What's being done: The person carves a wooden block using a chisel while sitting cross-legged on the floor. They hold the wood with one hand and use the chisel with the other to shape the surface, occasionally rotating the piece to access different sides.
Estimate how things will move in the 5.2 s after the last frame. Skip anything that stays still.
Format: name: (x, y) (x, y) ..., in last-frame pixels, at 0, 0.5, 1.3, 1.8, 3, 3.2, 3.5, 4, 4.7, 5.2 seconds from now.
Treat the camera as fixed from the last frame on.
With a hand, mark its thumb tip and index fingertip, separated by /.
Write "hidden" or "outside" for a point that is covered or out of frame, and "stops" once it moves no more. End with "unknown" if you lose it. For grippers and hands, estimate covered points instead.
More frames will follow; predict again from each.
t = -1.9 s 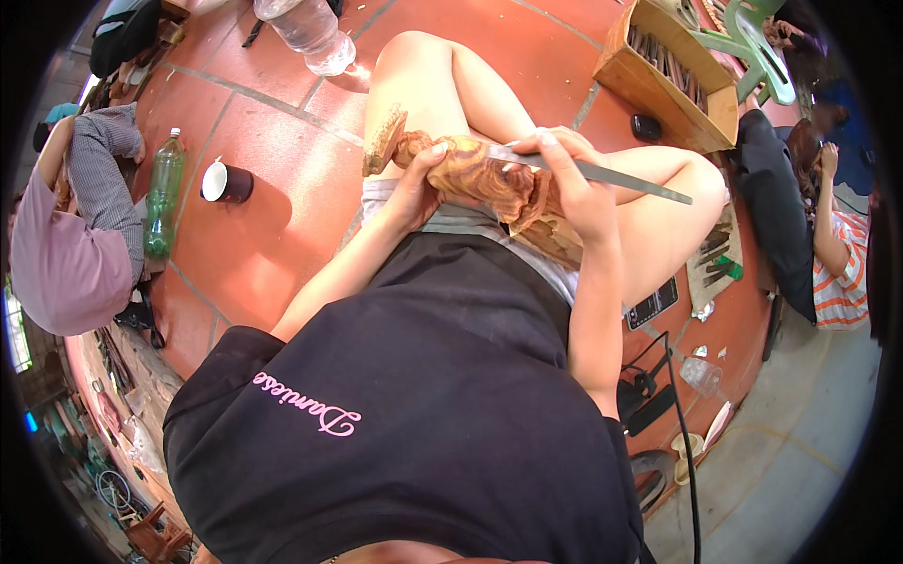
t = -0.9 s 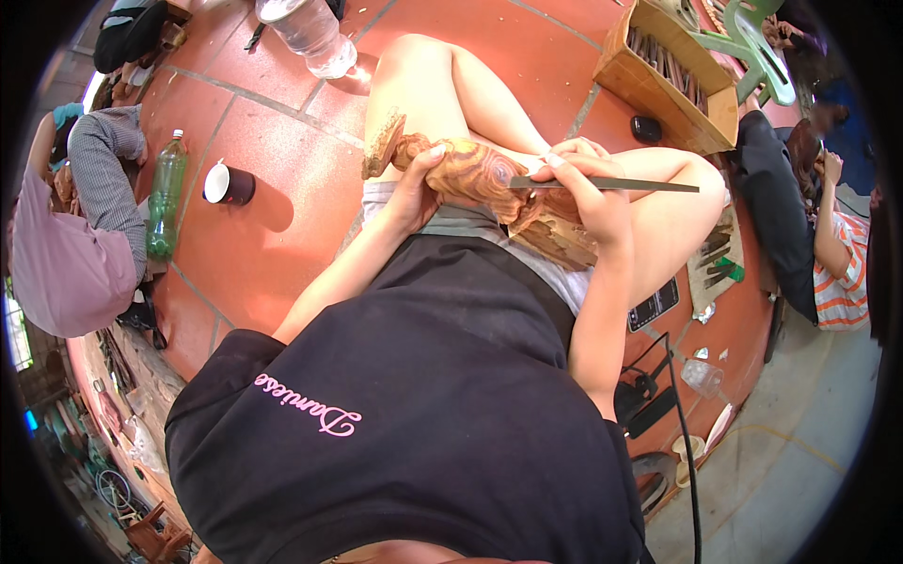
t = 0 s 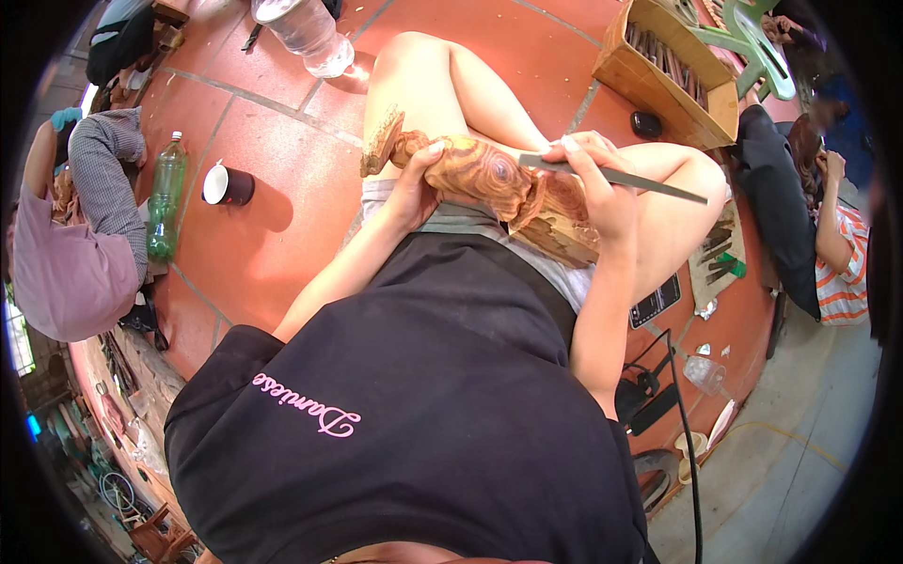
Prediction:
long flat metal chisel: (615, 176) (595, 171) (595, 174) (578, 169) (579, 174) (586, 182) (579, 182) (692, 239) hidden hidden
right hand: (563, 147)/(548, 158) (549, 141)/(532, 152) (543, 144)/(529, 154) (534, 139)/(517, 150) (529, 145)/(514, 153) (534, 157)/(522, 163) (538, 152)/(521, 163) (692, 207)/(673, 184) (664, 315)/(679, 304) (657, 300)/(671, 291)

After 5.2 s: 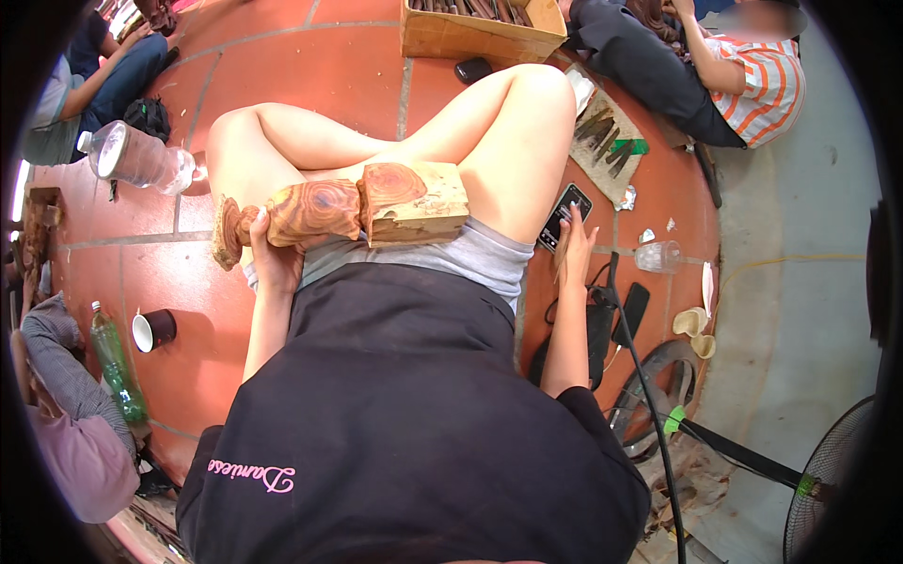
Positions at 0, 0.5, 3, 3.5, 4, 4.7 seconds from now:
carved wooden figure with block base: (347, 210) (343, 212) (342, 193) (344, 194) (339, 195) (347, 191)
long flat metal chisel: hidden (448, 194) (364, 194) (362, 194) (358, 197) (371, 202)
right hand: (566, 221)/(576, 205) (429, 173)/(421, 148) (346, 220)/(366, 183) (344, 221)/(364, 183) (342, 222)/(362, 186) (347, 223)/(370, 186)

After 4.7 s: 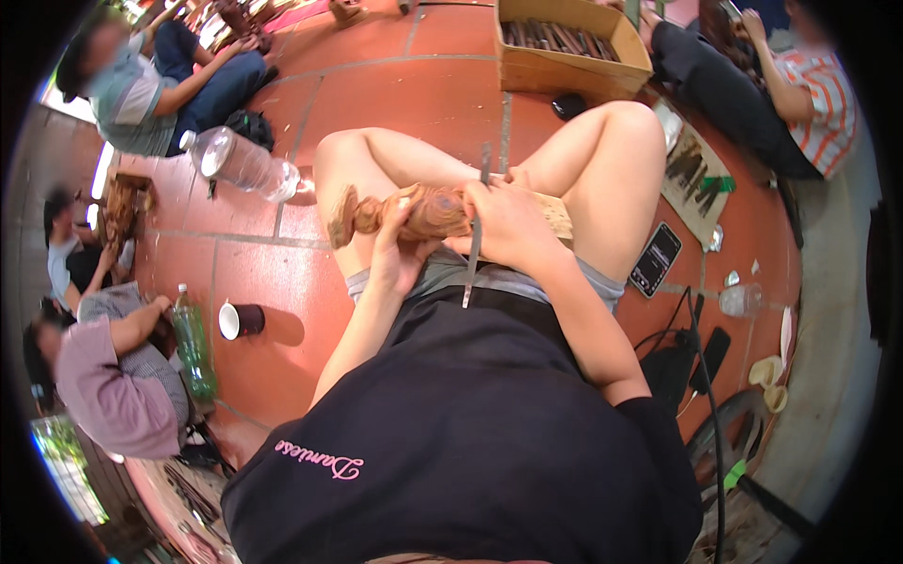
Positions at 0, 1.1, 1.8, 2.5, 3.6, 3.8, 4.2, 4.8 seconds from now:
carved wooden figure with block base: (454, 214) (437, 192) (446, 196) (447, 199) (445, 196) (447, 193) (442, 197) (450, 201)
long flat metal chisel: (477, 227) (489, 227) (552, 135) (495, 162) (467, 207) (470, 203) (457, 202) (524, 162)
left hand: (395, 204)/(417, 193) (389, 197)/(412, 150) (375, 179)/(417, 165) (382, 176)/(415, 165) (374, 181)/(407, 168) (372, 181)/(406, 168) (365, 180)/(404, 167) (373, 181)/(407, 167)
right hand: (453, 244)/(477, 212) (450, 199)/(451, 146) (484, 106)/(470, 101) (444, 168)/(447, 163) (417, 203)/(420, 184) (418, 203)/(419, 183) (414, 202)/(415, 183) (456, 165)/(451, 153)

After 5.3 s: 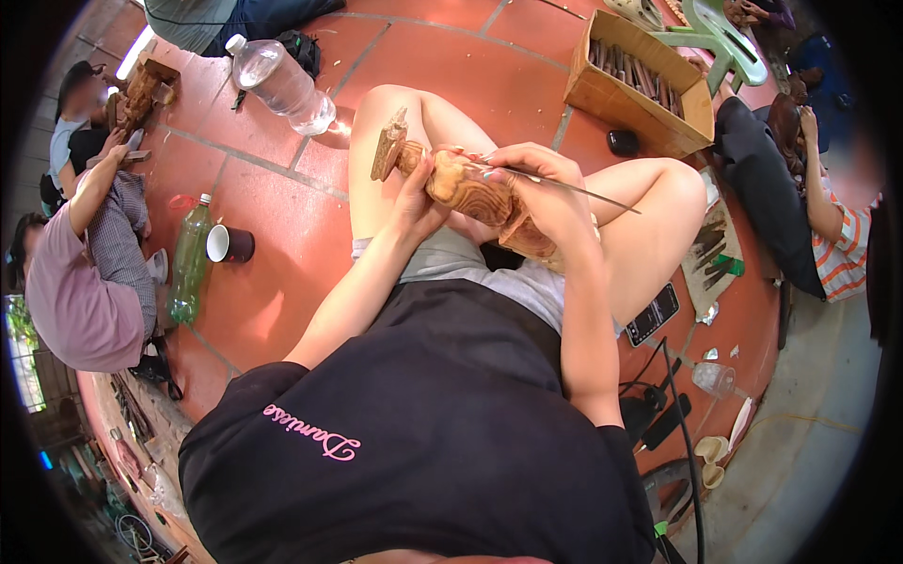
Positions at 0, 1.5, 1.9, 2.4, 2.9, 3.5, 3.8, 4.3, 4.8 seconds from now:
long flat metal chisel: (560, 183) (551, 179) (562, 168) (558, 171) (547, 181) (547, 176) (549, 175) (556, 185) (711, 282)
left hand: (421, 153)/(455, 149) (422, 155)/(454, 150) (424, 156)/(455, 151) (423, 157)/(457, 153) (422, 156)/(457, 153) (420, 157)/(456, 153) (418, 158)/(456, 152) (417, 160)/(459, 153) (420, 176)/(460, 151)
right hand: (496, 175)/(495, 162) (494, 174)/(493, 162) (498, 172)/(495, 161) (493, 177)/(492, 165) (490, 178)/(488, 164) (496, 176)/(496, 166) (496, 175)/(495, 164) (501, 177)/(500, 166) (700, 236)/(698, 219)

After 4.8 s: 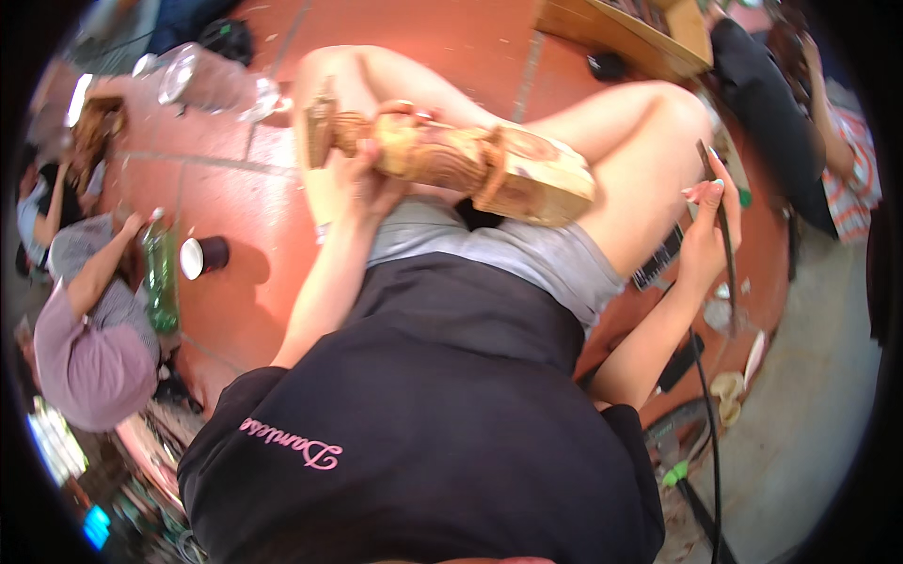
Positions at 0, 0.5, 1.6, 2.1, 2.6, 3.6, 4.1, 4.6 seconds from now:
long flat metal chisel: (725, 234) hidden hidden (693, 300) (546, 175) hidden hidden (700, 287)
left hand: (359, 151)/(407, 106) (357, 133)/(409, 94) (373, 126)/(422, 105) (389, 155)/(427, 115) (384, 177)/(427, 113) (384, 152)/(421, 109) (383, 148)/(419, 108) (382, 145)/(418, 106)
right hand: (711, 180)/(707, 158) (654, 266)/(666, 251) (663, 268)/(673, 254) (724, 282)/(731, 202) (482, 138)/(467, 112) (670, 264)/(681, 248) (672, 257)/(685, 245) (720, 257)/(721, 221)

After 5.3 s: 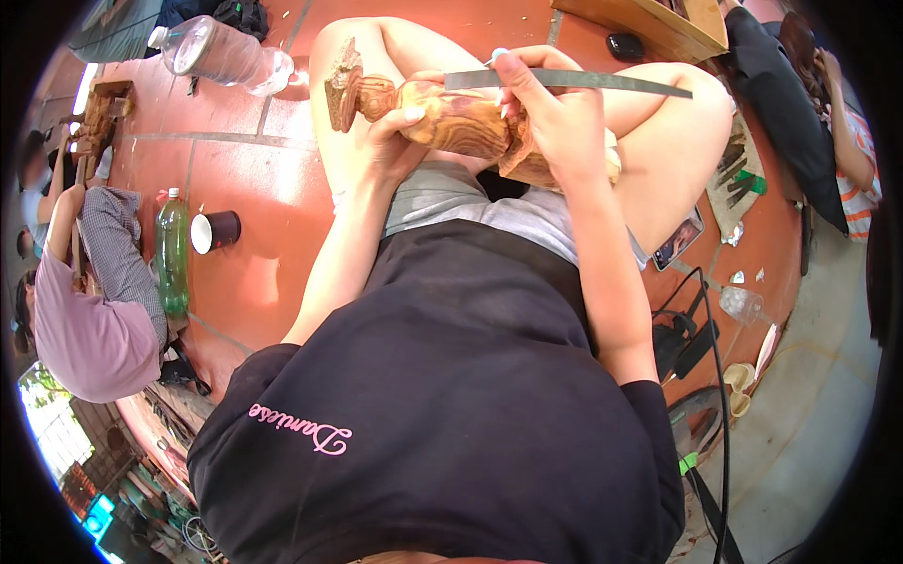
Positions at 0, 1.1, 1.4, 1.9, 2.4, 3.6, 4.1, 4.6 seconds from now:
long flat metal chisel: (571, 79) (585, 73) (578, 77) (611, 86) (597, 78) (596, 69) (661, 102) (702, 275)
right hand: (499, 55)/(498, 69) (516, 60)/(521, 77) (515, 72)/(520, 87) (534, 75)/(537, 85) (526, 68)/(527, 84) (547, 53)/(538, 80) (643, 73)/(621, 86) (715, 240)/(729, 226)

